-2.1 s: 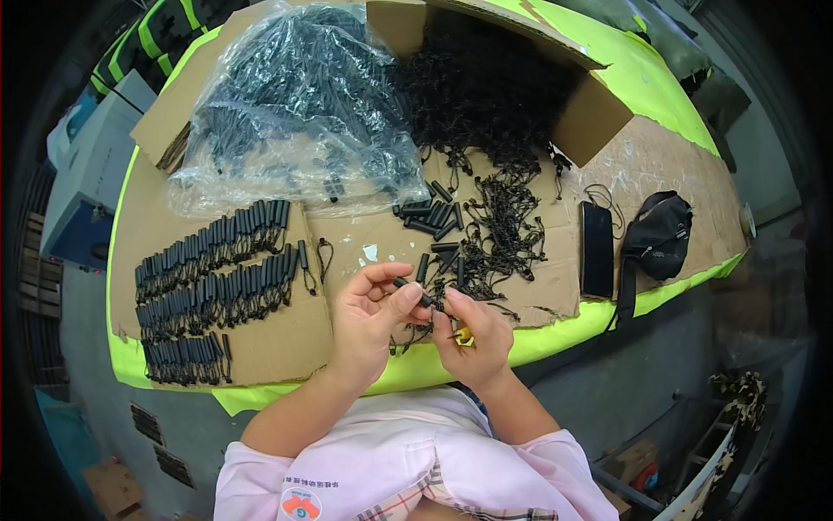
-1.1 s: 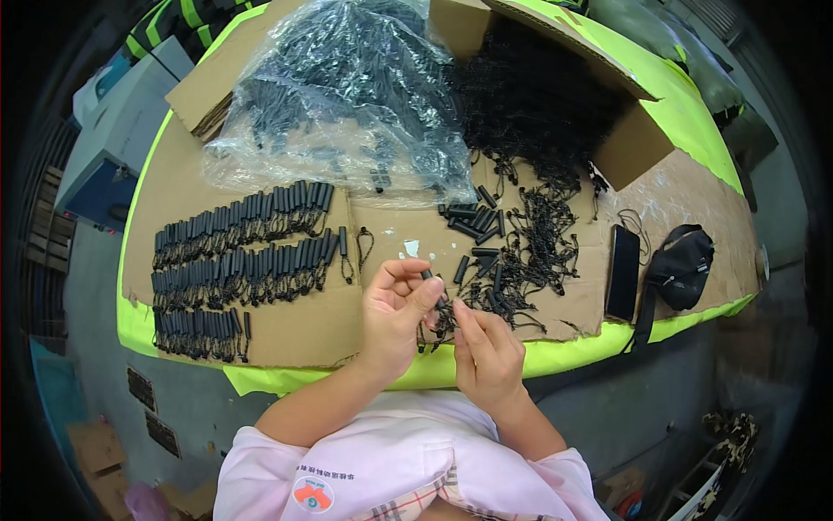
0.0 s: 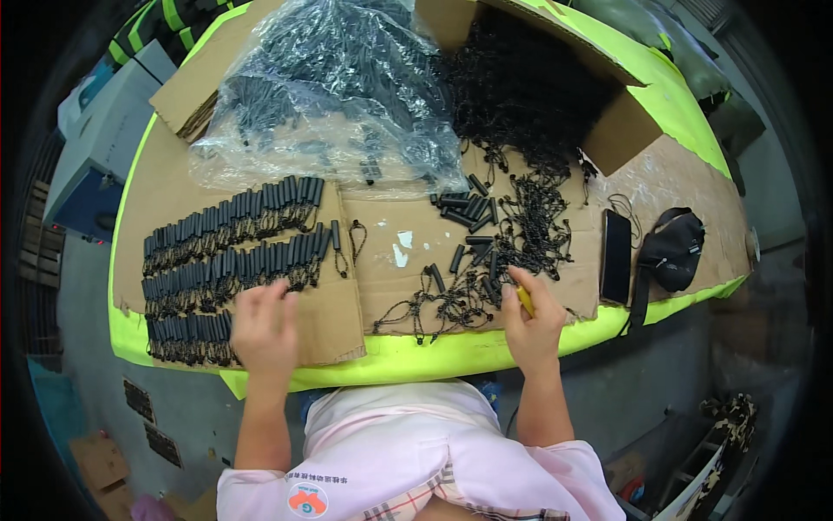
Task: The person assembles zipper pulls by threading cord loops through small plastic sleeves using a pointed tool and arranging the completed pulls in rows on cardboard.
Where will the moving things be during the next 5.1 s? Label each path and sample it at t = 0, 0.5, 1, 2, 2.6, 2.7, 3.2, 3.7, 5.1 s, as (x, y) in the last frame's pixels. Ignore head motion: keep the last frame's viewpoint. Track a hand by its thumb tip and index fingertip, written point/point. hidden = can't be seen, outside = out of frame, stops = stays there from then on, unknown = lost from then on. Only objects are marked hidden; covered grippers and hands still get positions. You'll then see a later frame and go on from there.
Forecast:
yellow-handled awl: (525, 300) (541, 298) (546, 301) (471, 337) (473, 333) (474, 329) (474, 317) hidden (517, 289)
black plastic sleeve: (297, 312) (241, 325) (241, 325) (241, 325) (241, 325) (241, 325) (241, 325) (241, 325) hidden
black plastic sleeve: hidden hidden (455, 268) (435, 296) (437, 294) (438, 294) (437, 294) (410, 277) (253, 324)
black cord loop: hidden (534, 279) (529, 297) (458, 312) (453, 316) (451, 319) (446, 327) (427, 302) (254, 349)
left hand: (285, 300)/(280, 283) (434, 286)/(440, 280) (446, 283)/(459, 247) (438, 298)/(425, 274) (436, 295)/(430, 271) (438, 299)/(433, 273) (439, 298)/(436, 271) (413, 275)/(404, 257) (434, 266)/(432, 250)
right hand: (507, 291)/(513, 272) (526, 286)/(532, 279) (521, 288)/(526, 280) (454, 325)/(465, 320) (449, 327)/(452, 322) (448, 326)/(452, 325) (449, 316)/(450, 321) (443, 324)/(441, 291) (514, 286)/(515, 281)

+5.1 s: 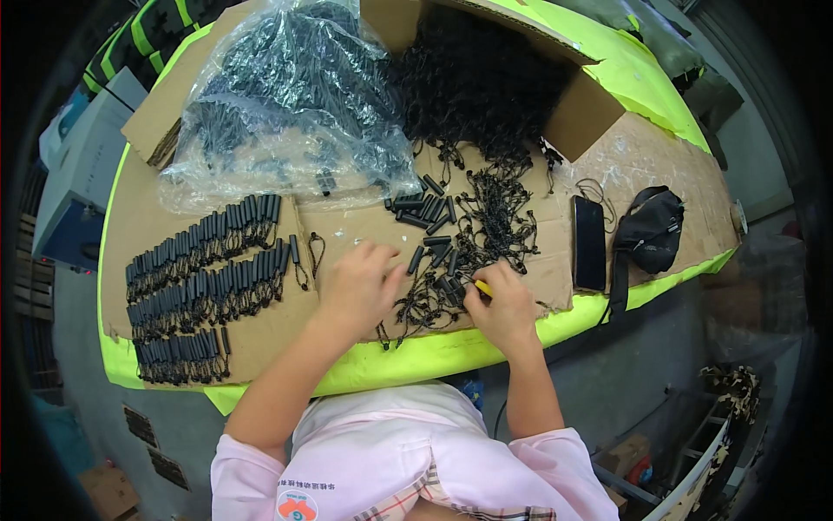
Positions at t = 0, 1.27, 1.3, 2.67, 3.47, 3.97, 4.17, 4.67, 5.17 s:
yellow-handled awl: (483, 287) (440, 358) (442, 355) (503, 270) (518, 297) (451, 366) (439, 370) (442, 332) (431, 332)
black plastic sleeve: (415, 259) (400, 306) (400, 306) (228, 337) (236, 336) stops
black plastic sleeve: hidden hidden hidden (449, 258) (452, 257) (403, 310) (397, 313) (392, 297) (387, 305)
black cord loop: hidden (423, 323) (423, 324) hidden (236, 362) stops
black cord loop: hidden hidden hidden hidden (488, 289) (427, 326) (417, 330) (410, 317) hidden
left hand: (394, 270)/(391, 254) (397, 307)/(391, 282) (399, 308)/(393, 282) (238, 340)/(233, 326) (454, 261)/(457, 242) (401, 310)/(398, 286) (394, 309)/(387, 286) (397, 305)/(394, 273) (401, 310)/(379, 287)
right hand: (480, 283)/(480, 278) (418, 327)/(427, 322) (416, 328)/(425, 321) (491, 274)/(497, 268) (502, 284)/(492, 272) (431, 332)/(440, 326) (427, 335)/(429, 330) (415, 332)/(420, 303) (416, 332)/(406, 297)

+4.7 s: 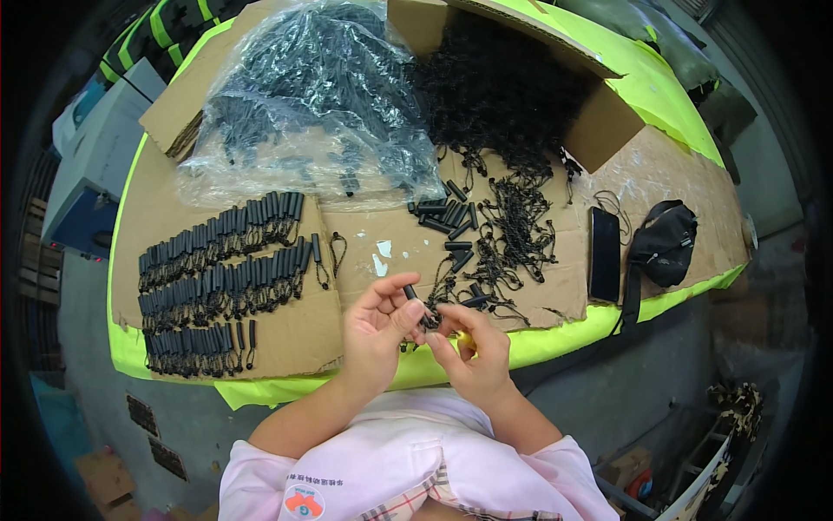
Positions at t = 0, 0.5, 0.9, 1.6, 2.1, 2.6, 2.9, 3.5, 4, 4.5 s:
yellow-handled awl: (461, 336) (450, 336) (442, 337) (514, 284) (490, 271) (508, 267) (471, 267) (458, 328) (455, 323) (430, 326)
black plastic sleeve: (415, 300) (409, 307) (276, 347) (240, 334) stops
black plastic sleeve: hidden hidden hidden hidden hidden (422, 270) (391, 289) (407, 289) (403, 302) (366, 297)
black cord loop: (431, 320) hidden hidden (245, 358) stops
black cord loop: hidden hidden hidden hidden hidden (495, 259) (480, 271) (433, 306) (418, 321) (384, 331)
left hand: (419, 308)/(416, 276) (422, 313)/(401, 290) (287, 332)/(280, 320) (394, 305)/(392, 292) (452, 266)/(455, 251) (412, 279)/(426, 252) (392, 294)/(386, 268) (407, 292)/(401, 269) (409, 307)/(404, 272) (374, 297)/(367, 268)
right hand: (434, 336)/(441, 307) (434, 335)/(427, 301) (431, 342)/(428, 310) (507, 277)/(508, 262) (487, 273)/(491, 264) (490, 266)/(495, 251) (470, 272)/(471, 261) (435, 307)/(449, 277) (425, 322)/(428, 277) (412, 332)/(405, 300)

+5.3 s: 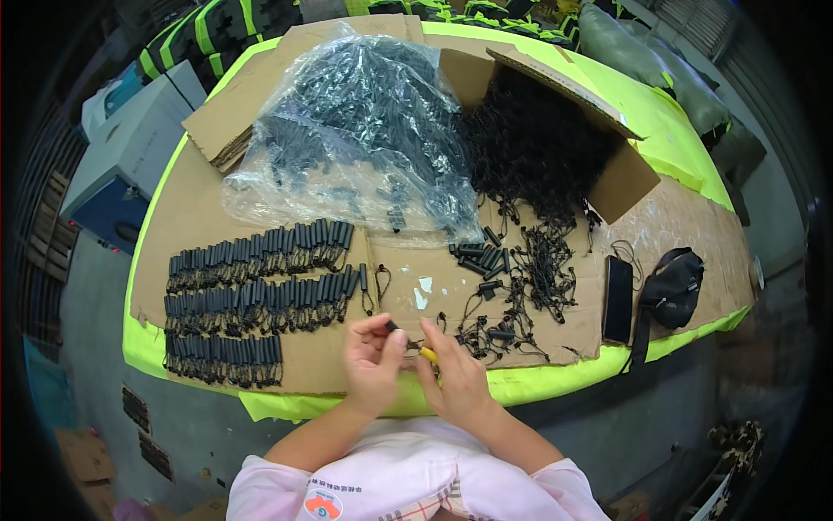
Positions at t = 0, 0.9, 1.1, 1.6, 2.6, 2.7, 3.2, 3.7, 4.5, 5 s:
yellow-handled awl: (428, 354) (527, 313) (564, 316) (506, 377) (492, 368) (490, 364) (473, 360) (456, 356) (460, 354) (443, 364)
black plastic sleeve: (394, 330) (285, 347) (285, 347) (285, 347) (285, 347) (285, 347) hidden hidden hidden hidden
black plastic sleeve: hidden (503, 332) (506, 337) (475, 333) (464, 338) (463, 337) (435, 320) (419, 322) (432, 323) (334, 322)
black cord loop: (413, 345) (292, 370) (292, 370) (292, 370) (292, 370) (292, 370) hidden hidden hidden hidden
black cord loop: hidden hidden (538, 314) (488, 354) (470, 354) (468, 353) (449, 344) (441, 342) (451, 336) (364, 360)
left hand: (400, 336)/(384, 317) (467, 343)/(469, 332) (496, 337)/(503, 325) (470, 333)/(469, 315) (464, 348)/(462, 310) (465, 345)/(462, 306) (439, 325)/(426, 306) (433, 329)/(412, 310) (441, 330)/(426, 313) (347, 330)/(333, 316)
right hand: (422, 358)/(429, 320) (517, 310)/(526, 303) (547, 303)/(551, 298) (484, 359)/(501, 353) (466, 362)/(475, 353) (463, 360)/(471, 352) (460, 358)/(459, 332) (448, 358)/(458, 323) (451, 352)/(467, 313) (436, 367)/(439, 330)

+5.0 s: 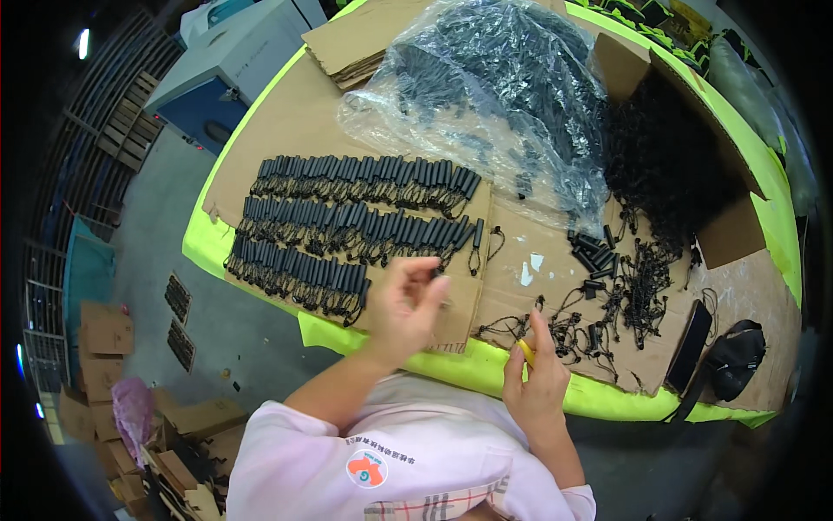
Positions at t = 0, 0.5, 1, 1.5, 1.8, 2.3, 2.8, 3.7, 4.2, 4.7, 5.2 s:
yellow-handled awl: (526, 350) (528, 345) (528, 352) (609, 332) (619, 299) (620, 356) hidden hidden (532, 352) (594, 334) (642, 316)
black plastic sleeve: (435, 272) (379, 289) (379, 289) hidden hidden hidden hidden hidden hidden hidden hidden
black plastic sleeve: hidden hidden hidden hidden (591, 284) (597, 289) (567, 331) (560, 303) (501, 297) (447, 292) (399, 287)
black cord loop: (451, 320) (368, 312) (368, 312) hidden hidden hidden hidden hidden hidden hidden hidden
black cord loop: hidden hidden hidden hidden hidden (616, 347) (588, 354) (566, 331) hidden hidden hidden
left hand: (444, 285)/(434, 265) (341, 311)/(321, 274) (329, 300)/(324, 258) (372, 280)/(367, 252) (527, 305)/(537, 286) (590, 295)/(600, 281) (564, 330)/(561, 310) (555, 310)/(551, 286) (506, 310)/(490, 286) (428, 278)/(428, 263) (573, 252)/(581, 240)
right hand: (517, 351)/(537, 315) (519, 348)/(540, 311) (515, 351)/(536, 317) (593, 324)/(610, 304) (613, 294)/(620, 288) (606, 341)/(606, 335) (568, 357)/(588, 362) (551, 356)/(568, 331) (520, 352)/(553, 317) (602, 318)/(607, 304) (636, 301)/(644, 296)

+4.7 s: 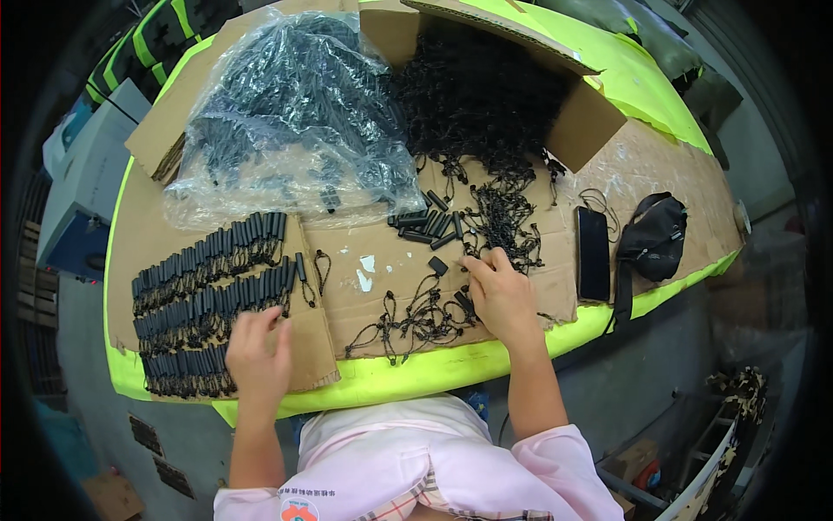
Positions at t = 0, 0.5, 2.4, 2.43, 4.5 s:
yellow-handled awl: (458, 303) (509, 259) hidden hidden (486, 333)
black plastic sleeve: (288, 335) (255, 347) (255, 347) (255, 347) hidden
black plastic sleeve: hidden hidden (388, 299) (387, 299) (261, 346)
black cord loop: hidden (495, 242) (407, 323) (406, 324) (264, 371)
left hand: (283, 325)/(275, 313) (413, 232)/(417, 216) (387, 300)/(382, 278) (386, 300)/(381, 278) (425, 295)/(421, 274)
right hand: (474, 278)/(473, 263) (495, 248)/(500, 239) (420, 335)/(422, 303) (422, 334)/(422, 303) (460, 319)/(455, 300)

